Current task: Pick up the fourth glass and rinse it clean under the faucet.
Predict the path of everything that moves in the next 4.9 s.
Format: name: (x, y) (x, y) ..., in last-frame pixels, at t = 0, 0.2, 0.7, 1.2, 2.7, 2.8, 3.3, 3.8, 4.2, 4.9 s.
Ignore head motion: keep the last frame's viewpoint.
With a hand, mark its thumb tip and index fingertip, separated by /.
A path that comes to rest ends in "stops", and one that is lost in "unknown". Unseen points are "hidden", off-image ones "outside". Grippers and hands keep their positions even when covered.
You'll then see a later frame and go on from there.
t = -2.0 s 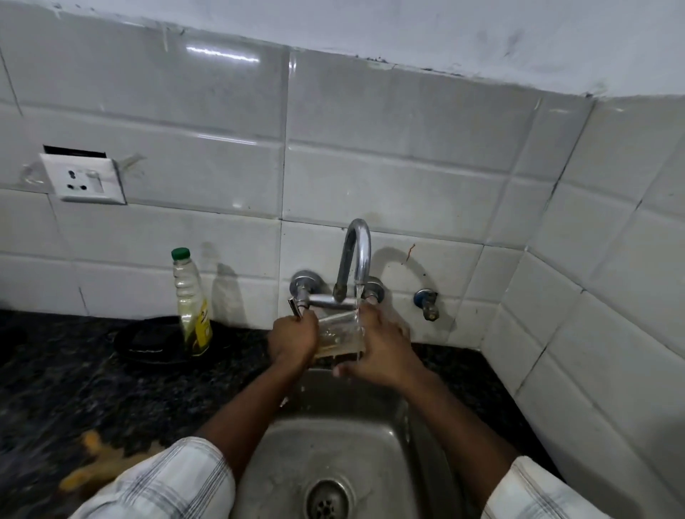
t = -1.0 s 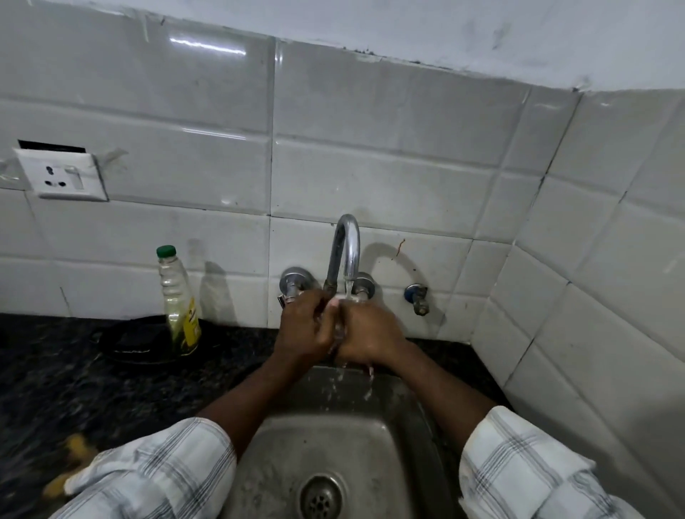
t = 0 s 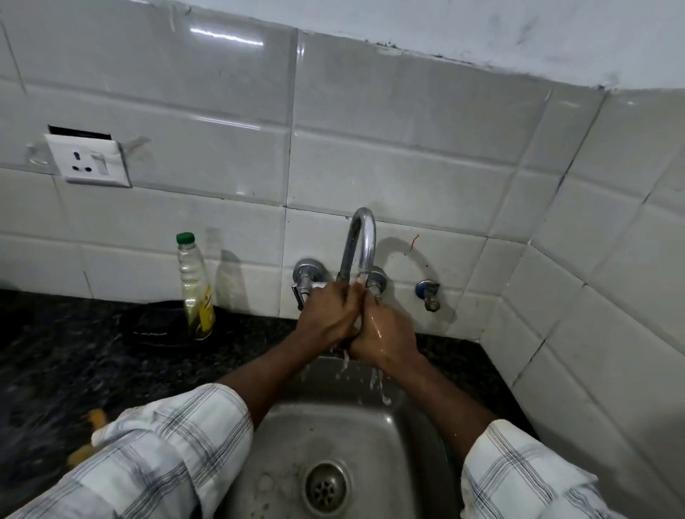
clear drinking glass: (354, 324) (352, 320) (356, 321) (343, 332) (351, 329) (351, 331) (357, 328) (351, 324) (349, 328) (328, 326)
left hand: (364, 278)/(360, 306) (323, 288)/(356, 315) (334, 290)/(339, 300) (324, 289)/(325, 304) (347, 287)/(341, 300) (344, 287)/(340, 302) (319, 296)/(336, 327) (339, 315)/(366, 325) (325, 305)/(331, 315) (316, 302)/(333, 322)
right hand: (340, 338)/(356, 290) (330, 326)/(359, 283) (356, 290)/(360, 295) (341, 346)/(333, 302) (343, 339)/(354, 302) (342, 339)/(352, 293) (336, 320)/(368, 293) (329, 316)/(359, 297) (343, 334)/(332, 329) (330, 338)/(323, 335)

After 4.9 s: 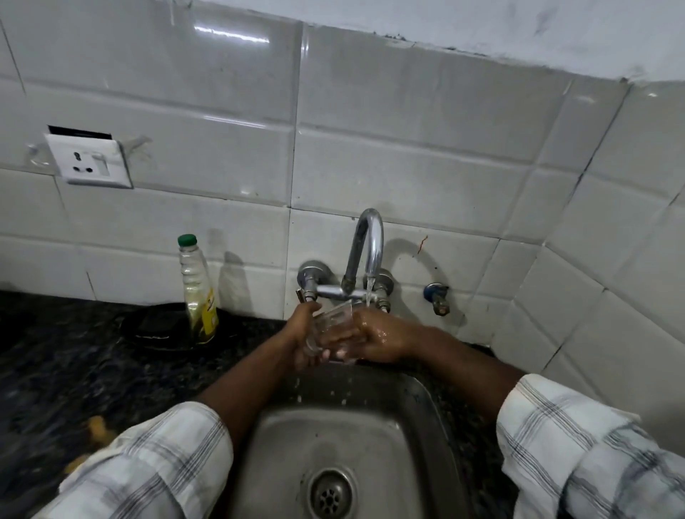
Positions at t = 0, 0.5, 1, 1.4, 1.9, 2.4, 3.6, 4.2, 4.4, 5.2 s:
clear drinking glass: (333, 332) (353, 330) (350, 355) (326, 326) (348, 348) (350, 366) (355, 346) (354, 338) (353, 337) (354, 356)
left hand: (321, 307)/(339, 327) (335, 306)/(359, 324) (358, 304)/(347, 304) (316, 301)/(329, 320) (313, 353)/(324, 371) (356, 317)/(344, 334) (312, 287)/(301, 307) (306, 287)/(299, 301) (320, 299)/(313, 301) (352, 320)/(337, 339)
right hand: (334, 345)/(327, 342) (351, 321)/(352, 334) (355, 335)/(335, 343) (336, 299)/(329, 318) (330, 328)/(347, 336) (360, 344)/(336, 367) (337, 339)/(346, 306) (334, 336)/(340, 296) (338, 332)/(344, 293) (347, 381)/(361, 338)

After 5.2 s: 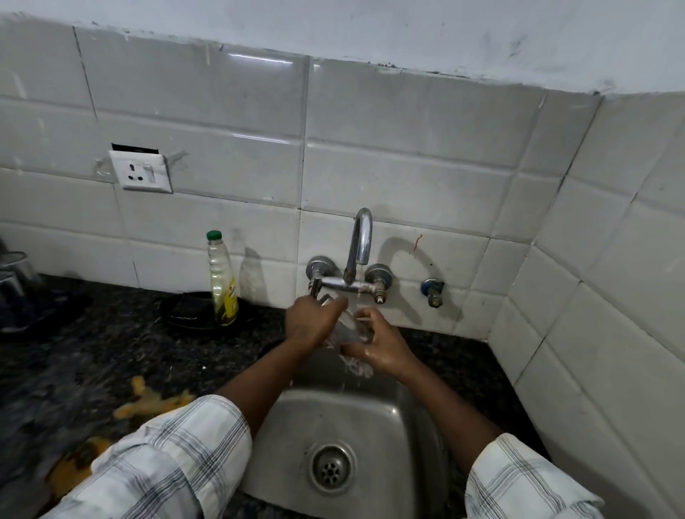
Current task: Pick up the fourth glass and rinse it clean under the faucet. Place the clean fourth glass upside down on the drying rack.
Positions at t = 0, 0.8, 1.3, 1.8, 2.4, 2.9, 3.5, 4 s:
clear drinking glass: (346, 330) (287, 341) (185, 317) (82, 284) (48, 278) (47, 271) (44, 270) (47, 280)
left hand: (344, 298)/(332, 315) (229, 331)/(225, 340) (47, 372)/(29, 383) (3, 345)/outside (15, 359)/outside (15, 357)/outside outside outside
right hand: (338, 348)/(353, 316) (274, 364)/(287, 325) (164, 336)/(187, 312) (65, 303)/(90, 272) (35, 297)/(55, 266) (32, 289)/(53, 260) (31, 284)/(54, 258) (33, 296)/(58, 270)

